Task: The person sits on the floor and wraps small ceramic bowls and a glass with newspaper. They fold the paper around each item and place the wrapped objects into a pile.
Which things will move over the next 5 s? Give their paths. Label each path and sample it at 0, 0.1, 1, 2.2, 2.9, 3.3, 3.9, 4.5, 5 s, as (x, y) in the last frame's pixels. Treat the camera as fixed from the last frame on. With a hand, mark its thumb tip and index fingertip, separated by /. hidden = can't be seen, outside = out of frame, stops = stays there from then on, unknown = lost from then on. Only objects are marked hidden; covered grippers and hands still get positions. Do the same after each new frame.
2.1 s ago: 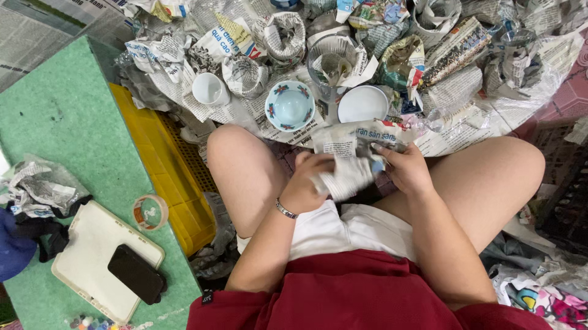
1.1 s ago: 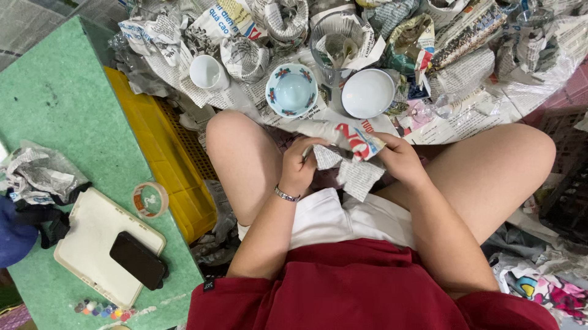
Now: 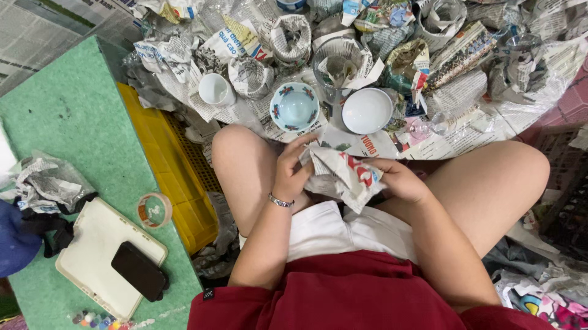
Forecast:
newspaper sheet with red and blue print: (342, 174) (342, 168) (363, 147) (341, 165) (350, 180) (338, 177) (351, 180) (351, 157) (353, 171)
left hand: (310, 161)/(312, 149) (311, 154)/(312, 144) (328, 165)/(318, 134) (312, 151)/(325, 148) (334, 169)/(342, 157) (329, 163)/(329, 155) (341, 178)/(337, 158) (333, 155)/(332, 145) (333, 158)/(341, 161)
right hand: (369, 174)/(358, 167) (375, 168)/(365, 156) (386, 145)/(380, 142) (387, 172)/(365, 166) (367, 173)/(361, 144) (358, 185)/(358, 185) (366, 183)/(363, 173) (358, 171)/(356, 150) (378, 170)/(361, 161)

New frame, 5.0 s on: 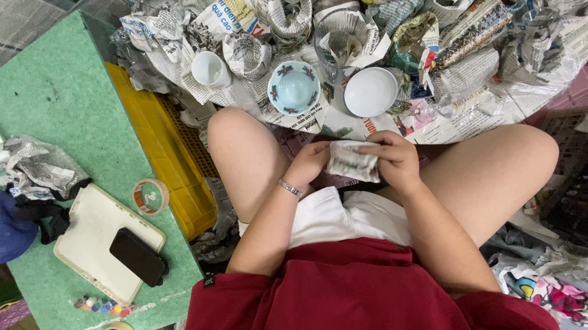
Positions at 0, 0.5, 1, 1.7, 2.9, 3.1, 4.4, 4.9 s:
newspaper sheet with red and blue print: (353, 160) (347, 149) (346, 160) (346, 133) (305, 83) (311, 89) hidden hidden
light blue bowl with red pattern: (294, 87) (294, 87) (294, 87) (295, 94) (270, 89) (279, 91) (297, 87) (297, 87)
left hand: (333, 147)/(341, 150) (339, 150)/(341, 139) (343, 160)/(341, 155) (295, 110)/(306, 120) (276, 107)/(292, 116) (285, 105)/(298, 115) (270, 100)/(258, 91) (262, 79)/(257, 75)
right hand: (379, 159)/(362, 149) (372, 156)/(350, 150) (353, 173)/(353, 157) (353, 146)/(347, 146) (303, 101)/(313, 97) (306, 109)/(320, 83) (348, 164)/(345, 145) (350, 165)/(348, 149)

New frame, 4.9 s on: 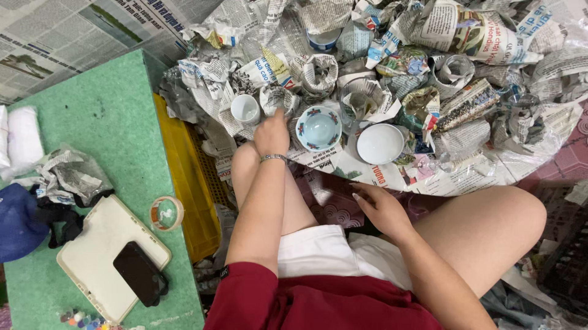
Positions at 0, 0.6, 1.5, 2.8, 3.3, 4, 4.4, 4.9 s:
small blue-rimmed ceramic cup: hidden hidden hidden (387, 172) (363, 186) (278, 115) (280, 99) (282, 103)
crumpled newspaper sheet with blue lettering: (278, 101) (353, 156) (369, 169) (364, 175) (372, 196) (359, 178) (357, 182) (358, 175)
left hand: (286, 118)/(281, 115) (338, 177)/(343, 173) (354, 184)/(352, 163) (342, 180)/(339, 172) (359, 205)/(357, 169) (299, 128)/(266, 112) (297, 109)/(266, 96) (290, 122)/(259, 100)
right hand: (358, 199)/(356, 185) (377, 190)/(376, 163) (370, 183)/(382, 156) (408, 169)/(391, 160) (384, 177)/(376, 183) (404, 169)/(383, 163) (402, 171)/(381, 167) (402, 169)/(383, 159)

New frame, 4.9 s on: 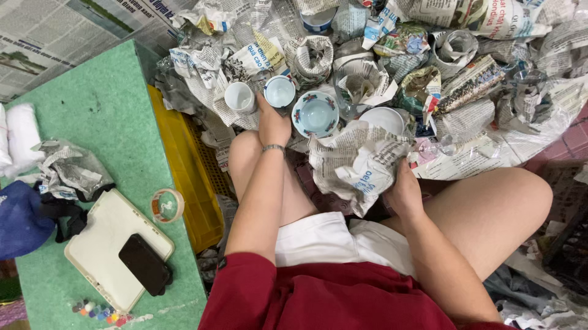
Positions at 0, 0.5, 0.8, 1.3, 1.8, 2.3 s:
crumpled newspaper sheet with blue lettering: (358, 165) (339, 172) (341, 176) (351, 178) (352, 181) (353, 207)
left hand: (288, 111)/(255, 89) (328, 157)/(317, 134) (330, 165)/(320, 141) (341, 172)/(327, 137) (341, 169)/(330, 142) (350, 178)/(347, 170)
right hand: (404, 158)/(385, 148) (364, 170)/(360, 153) (362, 180)/(356, 157) (369, 176)/(370, 154) (373, 168)/(375, 159) (362, 191)/(362, 171)

